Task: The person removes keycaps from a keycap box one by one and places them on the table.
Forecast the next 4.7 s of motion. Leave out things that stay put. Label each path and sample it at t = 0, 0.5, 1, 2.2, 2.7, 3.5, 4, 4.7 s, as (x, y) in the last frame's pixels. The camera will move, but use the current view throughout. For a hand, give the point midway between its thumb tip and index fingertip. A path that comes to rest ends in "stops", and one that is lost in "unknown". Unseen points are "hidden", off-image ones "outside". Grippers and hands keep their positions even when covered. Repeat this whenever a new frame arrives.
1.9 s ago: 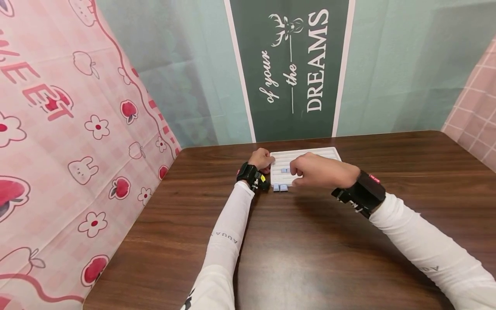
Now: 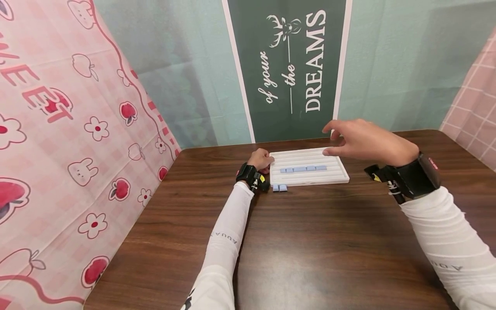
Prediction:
right hand: (331, 143) (332, 146) (332, 153) (327, 169) stops

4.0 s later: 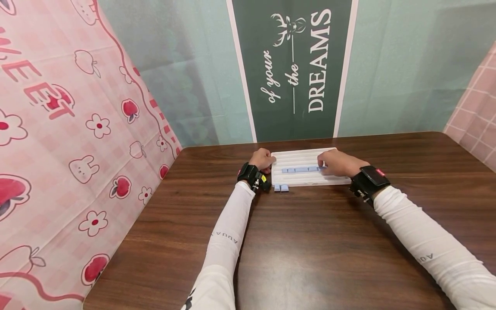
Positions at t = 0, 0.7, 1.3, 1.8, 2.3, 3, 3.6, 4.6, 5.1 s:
wide light blue keycap: (322, 169) (322, 169) (322, 169) (322, 168) (322, 168) (322, 168) (322, 166) (325, 158) (332, 156)
right hand: (327, 171) (328, 171) (329, 170) (329, 170) (329, 170) (330, 170) (328, 166) (332, 159) (338, 157)

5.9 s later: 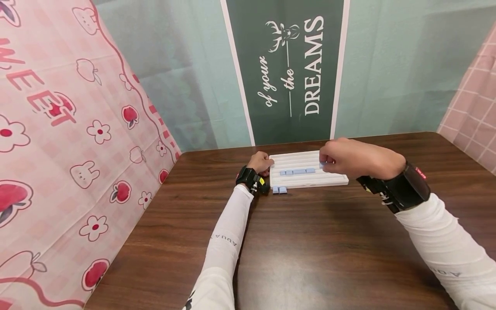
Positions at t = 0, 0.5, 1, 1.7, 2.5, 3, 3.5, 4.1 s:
wide light blue keycap: (323, 164) (308, 175) (297, 178) (294, 181) (291, 187) stops
right hand: (332, 169) (316, 178) (304, 181) (302, 183) (298, 191) stops

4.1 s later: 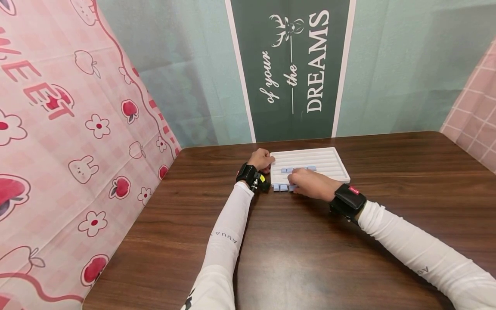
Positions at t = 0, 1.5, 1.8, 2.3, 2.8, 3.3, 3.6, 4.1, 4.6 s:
right hand: (298, 191) (296, 190) (296, 190) (300, 188) (306, 186) (307, 183) (307, 174) (313, 153) (320, 149)

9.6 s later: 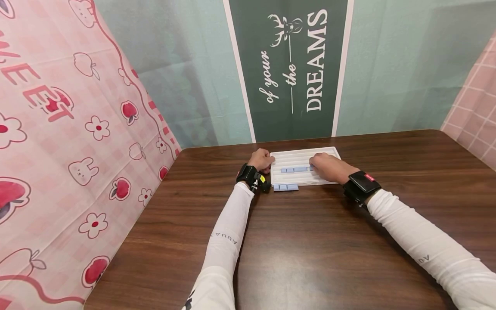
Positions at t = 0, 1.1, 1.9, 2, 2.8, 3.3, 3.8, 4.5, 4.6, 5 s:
light blue keycap: (313, 168) (313, 168) (315, 167) (316, 166) (322, 154) (329, 147) (336, 141) (319, 155) (316, 157) (308, 167)
right hand: (319, 168) (320, 168) (320, 168) (320, 167) (328, 155) (336, 148) (343, 144) (327, 157) (324, 159) (315, 168)

